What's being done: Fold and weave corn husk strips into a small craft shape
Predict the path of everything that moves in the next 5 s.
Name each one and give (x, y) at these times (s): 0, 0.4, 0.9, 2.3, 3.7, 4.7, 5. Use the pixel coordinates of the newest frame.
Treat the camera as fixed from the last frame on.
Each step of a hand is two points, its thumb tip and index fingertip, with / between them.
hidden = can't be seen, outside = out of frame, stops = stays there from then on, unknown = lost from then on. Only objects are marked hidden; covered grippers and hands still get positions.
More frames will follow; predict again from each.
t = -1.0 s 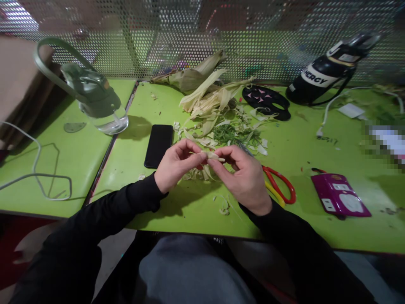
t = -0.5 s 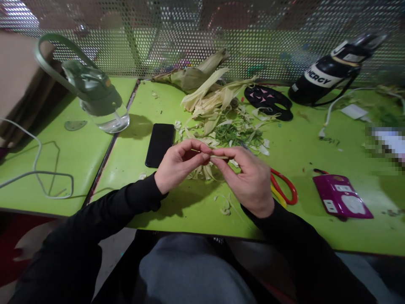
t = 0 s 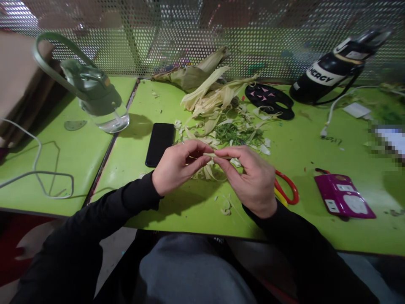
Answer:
small woven corn husk craft: (209, 163) (208, 164) (208, 162) (216, 153) (215, 154) (216, 162) (214, 160)
left hand: (211, 158)/(211, 153) (205, 160)/(205, 159) (203, 163)/(203, 157) (218, 160)/(210, 152) (216, 152)/(209, 152) (218, 165)/(211, 160) (218, 165)/(211, 156)
right hand: (215, 158)/(213, 154) (211, 160)/(212, 161) (227, 147)/(229, 147) (220, 157)/(223, 157) (223, 154)/(224, 155) (223, 161)/(220, 166) (221, 160)/(219, 163)

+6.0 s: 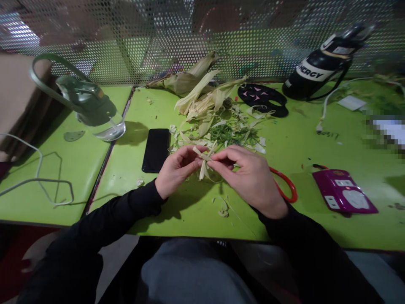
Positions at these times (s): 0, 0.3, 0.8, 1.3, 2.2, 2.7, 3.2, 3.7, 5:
small woven corn husk craft: (205, 160) (205, 162) (207, 164) (205, 162) (204, 157) (202, 159) (204, 158) (204, 162) (197, 163)
left hand: (207, 161)/(205, 149) (209, 165)/(203, 158) (208, 167)/(205, 161) (208, 162)/(203, 157) (207, 158)/(199, 146) (207, 157)/(203, 152) (208, 160)/(201, 153) (206, 167)/(209, 158) (201, 158)/(195, 159)
right hand: (210, 161)/(212, 163) (210, 160)/(212, 163) (209, 163)/(208, 165) (213, 160)/(208, 161) (212, 159)/(207, 160) (211, 158)/(206, 158) (213, 159)/(209, 157) (212, 164)/(213, 167) (205, 168)/(200, 158)

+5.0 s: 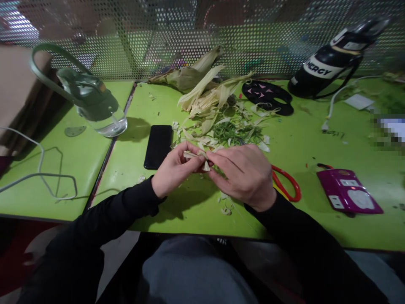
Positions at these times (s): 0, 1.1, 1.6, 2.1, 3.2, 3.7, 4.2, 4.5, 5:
small woven corn husk craft: (201, 160) (207, 161) (209, 161) (205, 165) (205, 159) (205, 161) (209, 168) (207, 168) (201, 170)
left hand: (206, 155)/(199, 156) (212, 159)/(202, 161) (209, 165)/(210, 151) (203, 163)/(205, 159) (209, 163)/(201, 149) (211, 165)/(203, 155) (208, 163)/(207, 159) (206, 162)/(203, 160) (201, 157)/(196, 158)
right hand: (209, 166)/(205, 155) (213, 161)/(214, 163) (213, 153)/(218, 155) (205, 160)/(208, 159) (209, 157)/(211, 157) (209, 157)/(212, 158) (206, 160)/(207, 159) (204, 160)/(206, 153) (206, 163)/(206, 162)

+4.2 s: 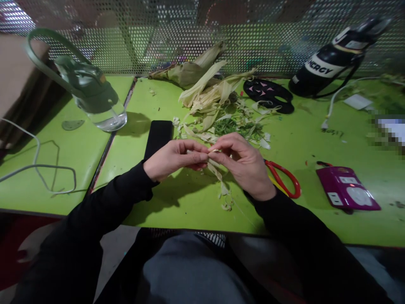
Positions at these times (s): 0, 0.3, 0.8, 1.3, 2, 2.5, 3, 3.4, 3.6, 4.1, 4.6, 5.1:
small woven corn husk craft: (211, 162) (209, 162) (203, 164) (201, 166) (201, 168) (209, 165) (207, 168) (206, 173) (209, 170) (208, 161) (211, 156) (208, 155)
left hand: (211, 157)/(209, 153) (208, 156)/(205, 154) (203, 151)/(198, 152) (204, 152)/(199, 151) (203, 157)/(200, 157) (211, 160)/(206, 163) (213, 165)/(204, 165) (214, 168)/(204, 170) (214, 166)/(208, 167) (209, 159)/(205, 158) (213, 155)/(207, 154) (211, 155)/(206, 151)
right hand: (209, 154)/(210, 153) (206, 154)/(208, 148) (208, 157)/(208, 156) (209, 158)/(211, 157) (207, 164)/(205, 166) (208, 153)/(207, 153) (204, 161)/(205, 159) (208, 165)/(208, 165) (209, 160)/(210, 162) (212, 159)/(203, 155) (218, 151)/(217, 148) (211, 152)/(213, 152)

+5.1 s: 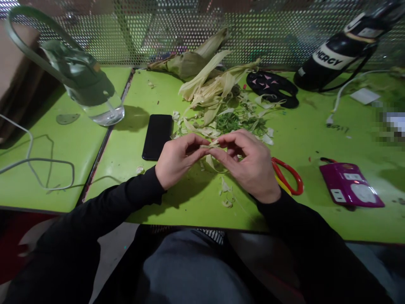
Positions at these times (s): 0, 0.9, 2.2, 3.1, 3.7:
left hand: (214, 150)/(208, 146) (218, 147)/(210, 149) (224, 160)/(211, 151) (221, 154)/(208, 147) (216, 151)/(210, 150)
right hand: (213, 147)/(215, 147) (218, 148)/(218, 148) (219, 148)/(240, 143) (216, 146)/(232, 140) (215, 148)/(226, 150)

